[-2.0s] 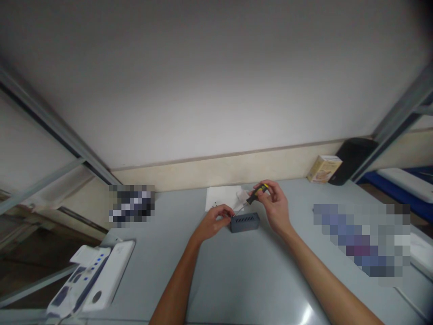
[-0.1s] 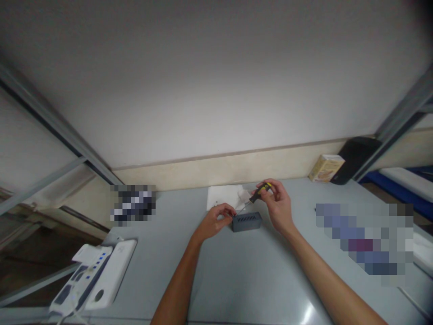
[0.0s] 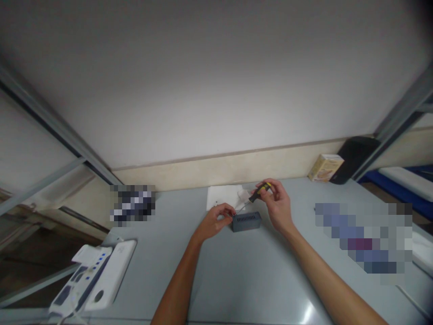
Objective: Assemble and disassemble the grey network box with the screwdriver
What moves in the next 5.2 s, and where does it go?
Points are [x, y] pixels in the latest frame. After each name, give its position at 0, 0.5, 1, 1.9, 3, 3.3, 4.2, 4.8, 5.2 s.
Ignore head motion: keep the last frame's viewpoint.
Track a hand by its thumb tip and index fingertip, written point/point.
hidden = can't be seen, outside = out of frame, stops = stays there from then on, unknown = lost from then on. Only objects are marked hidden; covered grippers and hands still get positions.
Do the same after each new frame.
black and yellow screwdriver: [256, 196] [255, 196] [256, 195] [284, 205] [285, 231] [303, 236] [259, 208] [256, 215] [254, 215]
grey network box base: [246, 222] [247, 223] [246, 222] [246, 222] [240, 235] [241, 233] stops
grey network box cover: [246, 217] [247, 217] [246, 217] [246, 217] [263, 234] stops
left hand: [233, 219]/[236, 215] [234, 220]/[236, 216] [229, 209]/[231, 210] [232, 215]/[236, 209] [235, 224]/[239, 222] [229, 220]/[236, 220] [247, 242]/[246, 219] [247, 242]/[244, 218] [248, 243]/[246, 223]
right hand: [262, 190]/[265, 183] [261, 190]/[264, 183] [265, 188]/[268, 181] [291, 193]/[289, 192] [274, 226]/[275, 224] [293, 218]/[300, 217] [254, 207]/[259, 198] [256, 209]/[254, 205] [259, 207]/[252, 207]

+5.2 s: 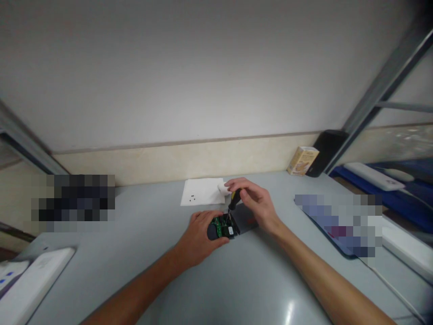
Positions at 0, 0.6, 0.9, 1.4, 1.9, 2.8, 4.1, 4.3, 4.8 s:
left hand: [226, 239]/[224, 216] [226, 239]/[222, 229] [224, 238]/[223, 229] [224, 238]/[224, 229] [224, 238]/[223, 230] [224, 238]/[222, 226] stops
right hand: [239, 191]/[232, 193] [231, 195]/[226, 195] [236, 193]/[230, 193] [235, 192]/[233, 190] [239, 188]/[234, 185] [242, 189]/[233, 187] [240, 191]/[234, 183] [237, 193]/[236, 190] [237, 194]/[233, 182]

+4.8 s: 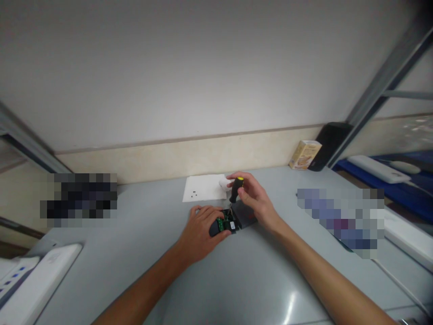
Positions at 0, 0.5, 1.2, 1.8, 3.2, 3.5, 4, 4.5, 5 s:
black and yellow screwdriver: [234, 195] [236, 195] [237, 196] [237, 196] [243, 184] [245, 184] [234, 189] [229, 192] [226, 195]
green circuit board: [224, 223] [223, 222] [224, 220] [223, 221] [218, 218] [218, 218] [218, 219] [222, 214] [222, 213]
left hand: [228, 232]/[225, 221] [228, 232]/[225, 221] [221, 225]/[224, 218] [219, 223]/[224, 217] [215, 191]/[213, 191] [216, 193]/[214, 192] [210, 238]/[213, 208] [213, 235]/[210, 205] [214, 234]/[212, 203]
right hand: [238, 190]/[234, 179] [237, 190]/[236, 181] [234, 192]/[238, 184] [233, 193]/[238, 185] [243, 179]/[252, 173] [244, 178]/[252, 172] [240, 182]/[243, 172] [233, 190]/[234, 179] [229, 194]/[227, 182]

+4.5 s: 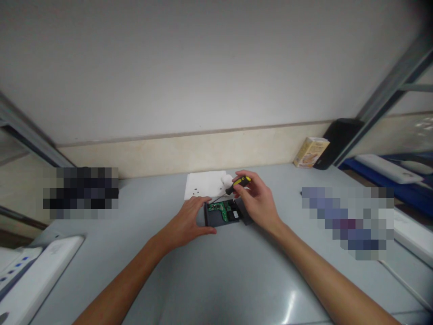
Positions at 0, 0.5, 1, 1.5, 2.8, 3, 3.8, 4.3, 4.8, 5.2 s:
black and yellow screwdriver: [231, 189] [228, 191] [217, 188] [222, 188] stops
right hand: [236, 186]/[237, 175] [231, 190]/[230, 178] [217, 176]/[209, 173] [223, 177]/[220, 179] [226, 175]/[219, 169] [224, 177]/[220, 174] [225, 178]/[219, 172] [221, 181]/[217, 173] [224, 180]/[221, 175] [224, 180]/[217, 170]

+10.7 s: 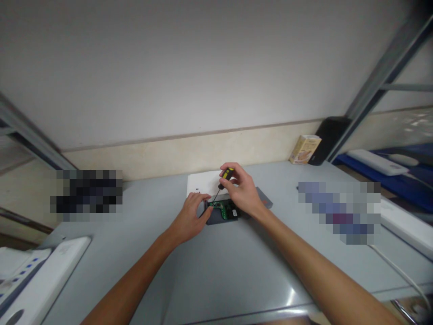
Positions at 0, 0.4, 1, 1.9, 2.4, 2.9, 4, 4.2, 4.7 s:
black and yellow screwdriver: [222, 184] [221, 184] [221, 186] [222, 185] [222, 184] [225, 181] [235, 204] [236, 202] [246, 223]
green circuit board: [223, 209] [223, 210] [223, 210] [224, 210] [223, 210] [224, 209] [222, 209] [223, 209] [233, 236]
left hand: [210, 207]/[212, 199] [208, 204]/[212, 199] [208, 205]/[212, 199] [208, 205]/[213, 199] [208, 205]/[213, 199] [209, 204]/[211, 205] [214, 228]/[214, 197] stops
right hand: [222, 179]/[221, 170] [222, 179]/[221, 171] [222, 181]/[221, 172] [223, 180]/[222, 172] [222, 180]/[222, 172] [226, 174]/[231, 166] [238, 219]/[224, 205] [240, 214]/[225, 203] [255, 245]/[232, 230]

